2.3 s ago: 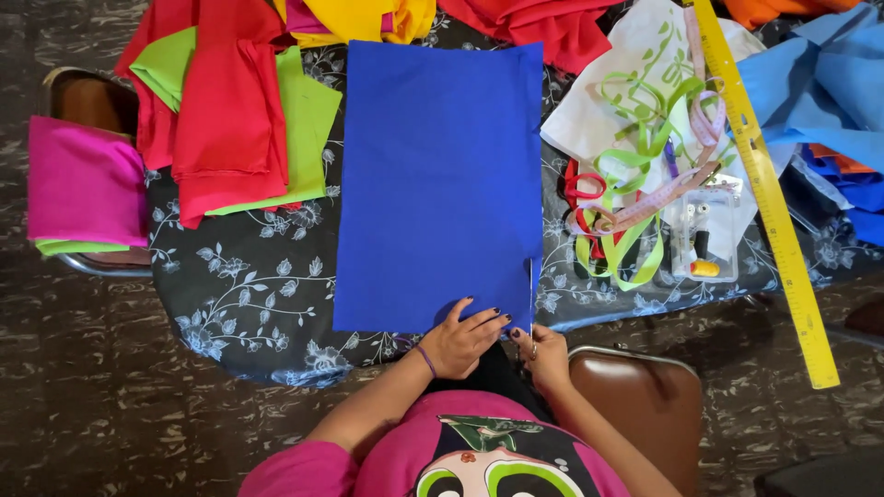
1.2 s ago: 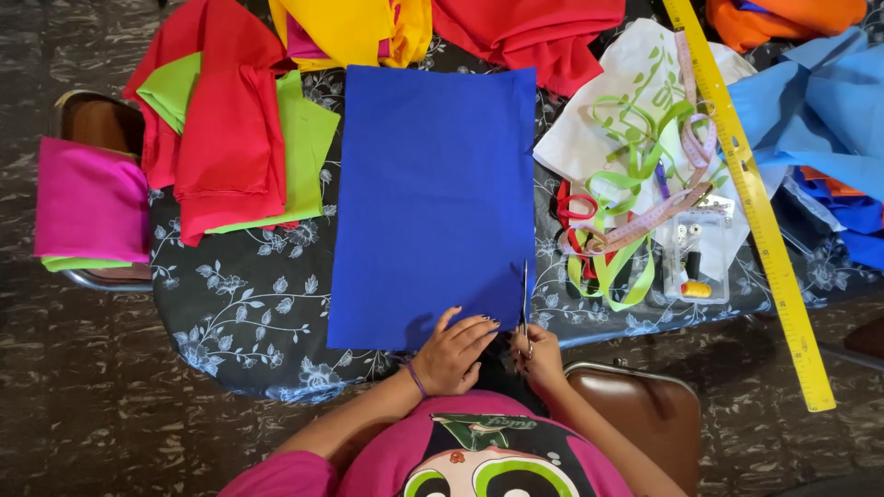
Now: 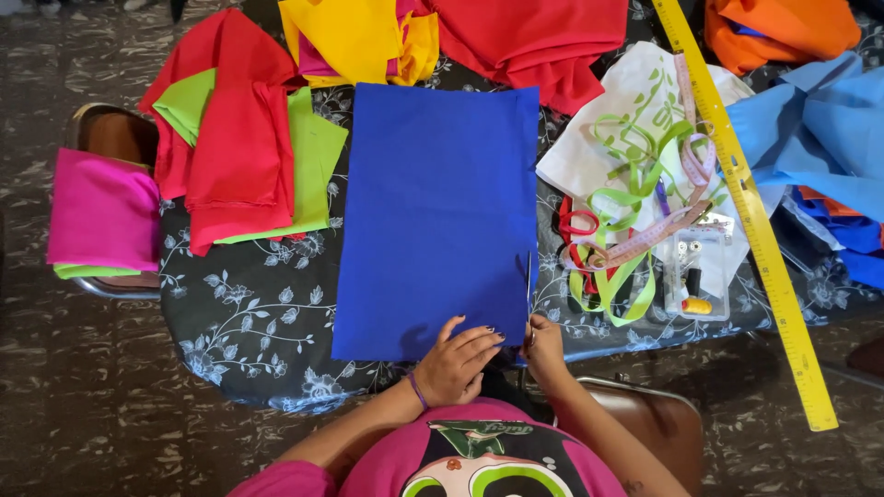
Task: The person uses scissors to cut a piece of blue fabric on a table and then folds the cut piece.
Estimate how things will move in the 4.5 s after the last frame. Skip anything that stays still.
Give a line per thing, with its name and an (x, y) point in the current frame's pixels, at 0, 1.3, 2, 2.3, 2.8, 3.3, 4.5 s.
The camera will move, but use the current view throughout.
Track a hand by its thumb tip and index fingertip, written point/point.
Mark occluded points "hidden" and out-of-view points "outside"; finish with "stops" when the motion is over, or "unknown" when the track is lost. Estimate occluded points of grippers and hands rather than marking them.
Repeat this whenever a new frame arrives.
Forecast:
metal scissors: (529, 295) (531, 269) (529, 254) (529, 247) (530, 240) (528, 231) (527, 206)
left hand: (482, 373)/(500, 350) (481, 367)/(501, 350) (480, 363)/(498, 349) (479, 361)/(495, 351) (476, 358)/(493, 349) (475, 354)/(491, 348) (477, 343)/(484, 343)
right hand: (512, 314)/(513, 325) (514, 290)/(517, 296) (515, 276)/(519, 287) (512, 268)/(515, 274) (514, 265)/(514, 268) (514, 256)/(513, 258) (515, 229)/(514, 230)

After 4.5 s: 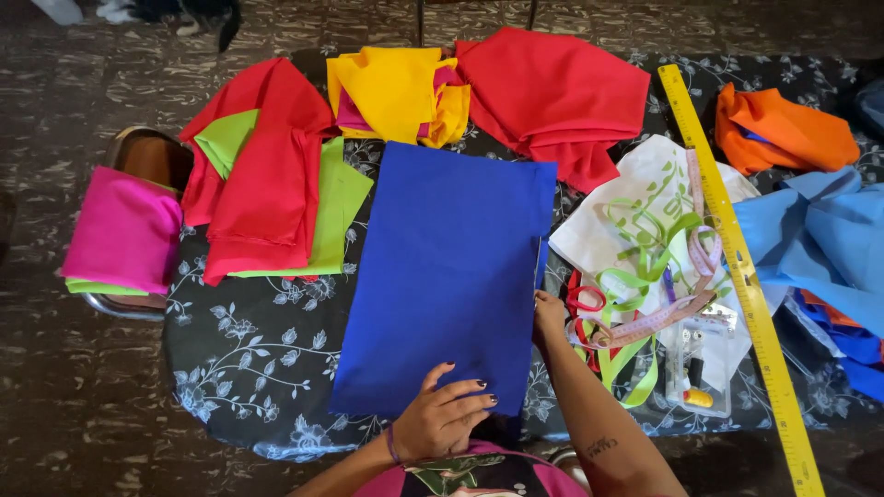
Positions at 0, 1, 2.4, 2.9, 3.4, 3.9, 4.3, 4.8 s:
metal scissors: (537, 273) (538, 250) (540, 237) (541, 223) stops
left hand: (480, 416)/(488, 417) (481, 417)/(488, 409) (469, 419)/(477, 416) (465, 422)/(474, 409) (468, 416)/(477, 404) (463, 416)/(475, 405) (450, 425)/(461, 413) (444, 429)/(455, 415)
right hand: (523, 294)/(522, 295) (523, 267)/(527, 276) (530, 257)/(528, 260) (527, 238)/(531, 247) (526, 238)/(533, 247) (529, 237)/(532, 246) (525, 232)/(530, 240) (528, 229)/(530, 240)

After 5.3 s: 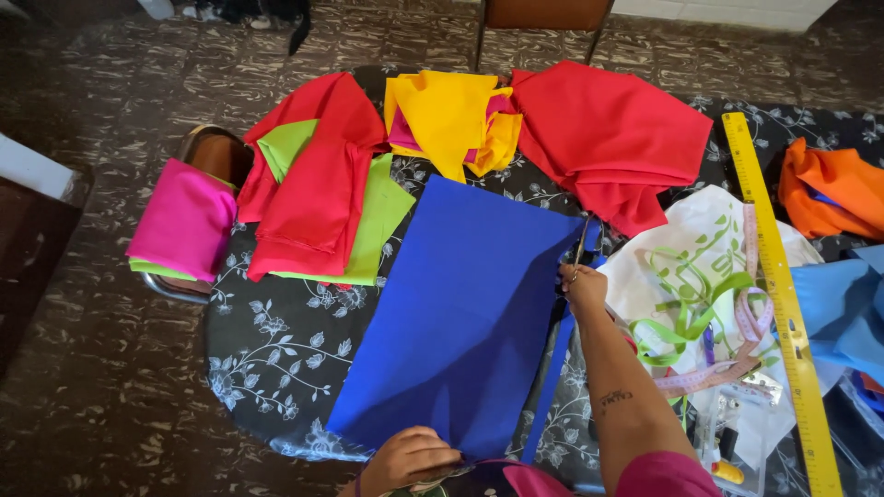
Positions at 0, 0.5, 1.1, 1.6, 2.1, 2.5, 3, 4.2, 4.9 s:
metal scissors: (579, 254) (568, 328) (496, 378) (494, 405) (541, 437) (544, 415) (527, 377) (483, 370) (590, 350)
royal blue fabric rectangle: (463, 316) (468, 317) (463, 335) (459, 342) (460, 374) (279, 253) (384, 316) (396, 356) (415, 355)
left hand: (443, 475)/(460, 455) (401, 424)/(393, 400) (348, 426)/(338, 406) (337, 427)/(338, 414) (357, 377)/(357, 369) (34, 247)/(29, 262) (335, 365)/(306, 336) (422, 383)/(430, 368) (304, 331)/(292, 297)
right hand: (560, 265)/(564, 272) (560, 362)/(576, 356) (492, 417)/(511, 403) (486, 447)/(503, 433) (517, 478)/(542, 481) (526, 454)/(545, 458) (525, 420)/(537, 417) (475, 421)/(492, 356) (550, 375)/(575, 366)

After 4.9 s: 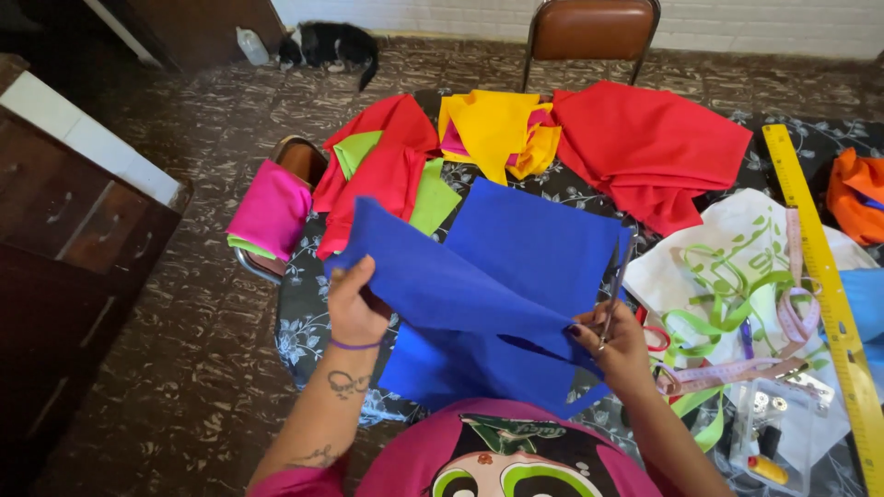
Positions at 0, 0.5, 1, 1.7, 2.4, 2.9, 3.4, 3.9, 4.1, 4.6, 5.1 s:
metal scissors: (612, 304) (659, 289) (643, 280) (626, 336) (563, 293) (613, 307) (609, 300) stops
royal blue fabric rectangle: (456, 293) (475, 291) (462, 274) (482, 329) (463, 325) (443, 314) (439, 315) (439, 312) (441, 308) (442, 301) (438, 307)
left hand: (369, 261)/(363, 234) (347, 222)/(325, 219) (353, 158)/(331, 156) (441, 316)/(416, 284) (386, 298)/(372, 311) (369, 305)/(351, 286) (512, 310)/(520, 295) (539, 297)/(542, 292) (541, 296)/(542, 296) stops
right hand: (574, 326)/(598, 319) (608, 309)/(635, 308) (628, 312)/(634, 312) (597, 346)/(614, 347) (568, 325)/(575, 313) (612, 344)/(626, 324) (587, 319)/(586, 312) (577, 319)/(577, 313) (578, 313)/(575, 309) (574, 310)/(573, 311) (568, 318)/(570, 311)

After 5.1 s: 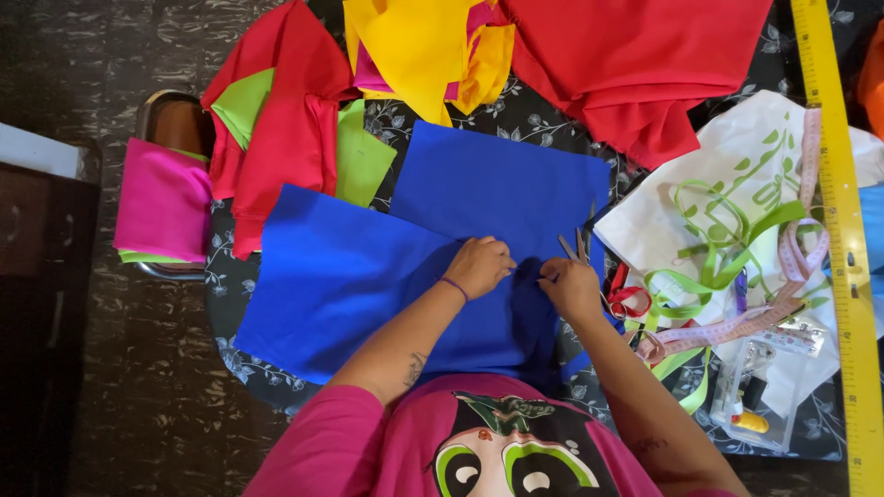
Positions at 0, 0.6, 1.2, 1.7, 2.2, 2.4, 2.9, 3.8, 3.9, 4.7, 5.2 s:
metal scissors: (580, 257) (582, 262) (583, 264) (579, 270) (684, 270) (563, 234) (508, 249) (641, 338) (753, 266) (600, 409) (560, 421)
royal blue fabric rectangle: (391, 294) (391, 294) (392, 294) (391, 291) (389, 289) (383, 292) (374, 289) (397, 352) (408, 306) (455, 284) (459, 288)
left hand: (510, 269)/(511, 269) (507, 270)/(509, 275) (497, 370)/(511, 331) (372, 381)/(367, 388) (347, 356)/(332, 356) (390, 365)/(372, 364) (334, 322)/(344, 327) (273, 258)/(298, 263) (320, 177)/(323, 187) (351, 304)/(347, 307) (353, 351)/(349, 344)
right hand: (541, 282)/(543, 273) (537, 283)/(536, 283) (598, 318)/(605, 294) (618, 310)/(614, 290) (637, 280)/(644, 270) (546, 279)/(558, 274) (525, 283)/(528, 279) (621, 355)/(636, 339) (626, 279)/(629, 290) (546, 408)/(554, 417) (517, 431)/(530, 444)

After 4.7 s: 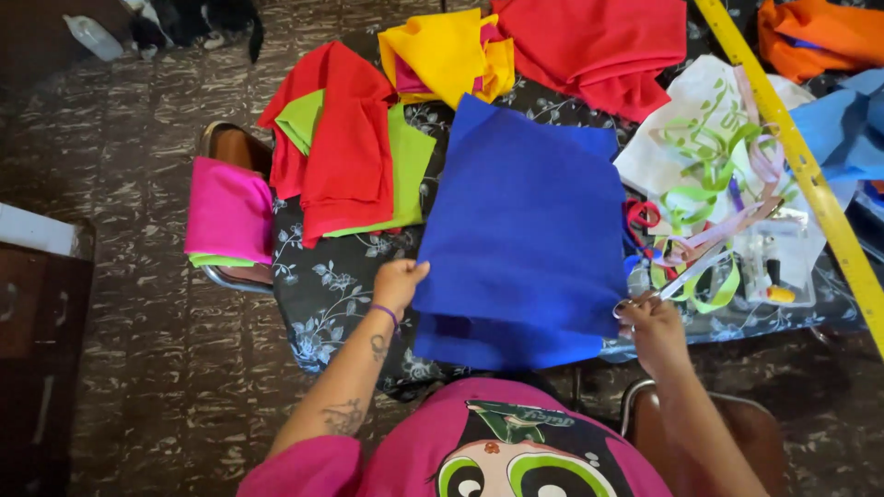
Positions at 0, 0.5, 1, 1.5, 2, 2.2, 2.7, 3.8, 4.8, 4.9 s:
metal scissors: (670, 289) (630, 334) (630, 363) (645, 421) (644, 441) (634, 443) (615, 430) (603, 397) (600, 381) (601, 379)
royal blue fabric rectangle: (522, 221) (515, 241) (514, 253) (514, 255) (515, 252) stops
left hand: (429, 265)/(424, 271) (427, 321)/(419, 319) (496, 360)/(498, 345) (558, 386)/(537, 371) (560, 366)/(551, 374) (565, 373)/(556, 384) (576, 388)/(568, 391) (579, 387)/(573, 397) stops
right hand: (623, 308)/(632, 311) (593, 358)/(610, 363) (598, 382)/(612, 378) (637, 465)/(617, 439) (635, 490)/(637, 477) (625, 477)/(632, 481) (607, 459)/(610, 466) (590, 416)/(592, 423) (588, 401)/(589, 408) (589, 397)/(590, 405)

